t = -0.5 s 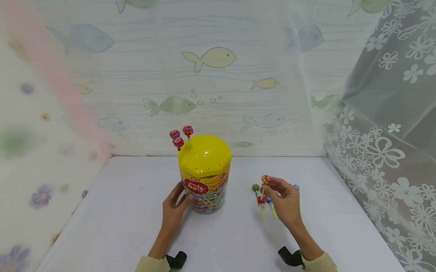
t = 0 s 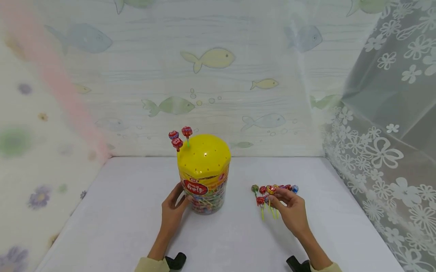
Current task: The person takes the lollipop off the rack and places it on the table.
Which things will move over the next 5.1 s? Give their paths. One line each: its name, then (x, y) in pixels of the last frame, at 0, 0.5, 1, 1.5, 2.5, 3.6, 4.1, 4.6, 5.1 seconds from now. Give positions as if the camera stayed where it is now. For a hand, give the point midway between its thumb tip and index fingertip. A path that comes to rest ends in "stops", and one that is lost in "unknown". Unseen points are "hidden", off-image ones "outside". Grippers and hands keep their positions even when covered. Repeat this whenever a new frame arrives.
orange-wrapped lollipop with yellow stick: (270, 190) (280, 193) (284, 197) (283, 199) (281, 201) hidden (281, 203) stops
right hand: (268, 195) (277, 197) (283, 199) (283, 203) (282, 205) (254, 197) (218, 196) (197, 172) (187, 157)

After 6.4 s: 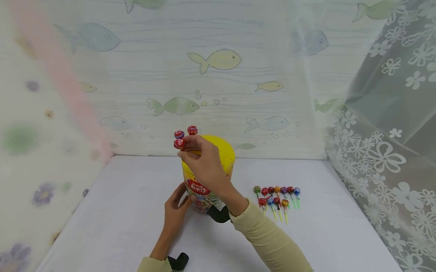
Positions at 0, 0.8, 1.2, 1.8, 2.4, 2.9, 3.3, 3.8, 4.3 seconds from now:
red lollipop with yellow stick: (179, 144) (180, 143) (183, 137) (197, 142) (212, 156) (229, 165) (248, 172) (264, 184) (280, 191)
right hand: (178, 147) (178, 146) (181, 139) (194, 145) (210, 158) (227, 167) (245, 173) (262, 187) (278, 196)

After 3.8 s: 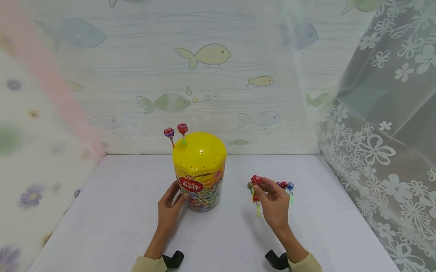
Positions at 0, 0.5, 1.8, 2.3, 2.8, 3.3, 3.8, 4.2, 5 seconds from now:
red lollipop with yellow stick: (256, 180) (272, 187) (286, 199) stops
right hand: (254, 183) (270, 191) (286, 201) (286, 201) (286, 194) (254, 182) (222, 162) (192, 139) (176, 135)

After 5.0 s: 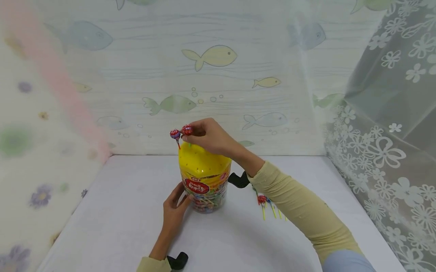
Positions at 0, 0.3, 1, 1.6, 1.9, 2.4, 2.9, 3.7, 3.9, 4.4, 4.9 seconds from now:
red lollipop with green stick: (187, 131) (187, 129) (186, 125) (190, 127) (196, 131) (207, 136) (225, 145) (246, 166) (252, 172) (278, 184) (298, 193)
right hand: (182, 136) (182, 134) (182, 131) (186, 134) (193, 137) (204, 141) (220, 149) (242, 170) (247, 175) (274, 188) (294, 195)

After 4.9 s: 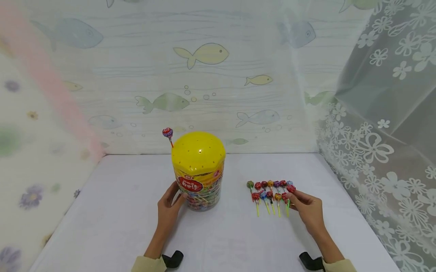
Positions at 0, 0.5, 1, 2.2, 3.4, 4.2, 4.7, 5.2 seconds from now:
right hand: (287, 192) (294, 196) (291, 197) (295, 192) (206, 164) (173, 137) (167, 139) (166, 137)

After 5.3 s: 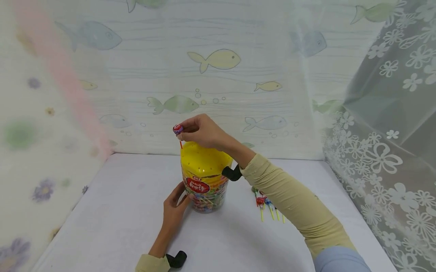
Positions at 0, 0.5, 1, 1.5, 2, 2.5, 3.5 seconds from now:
purple lollipop with red stick: (178, 130) (192, 118) (220, 122) (243, 152) (255, 180) (256, 195) (253, 201)
right hand: (176, 135) (191, 124) (216, 128) (241, 156) (251, 183) (253, 199) (252, 205)

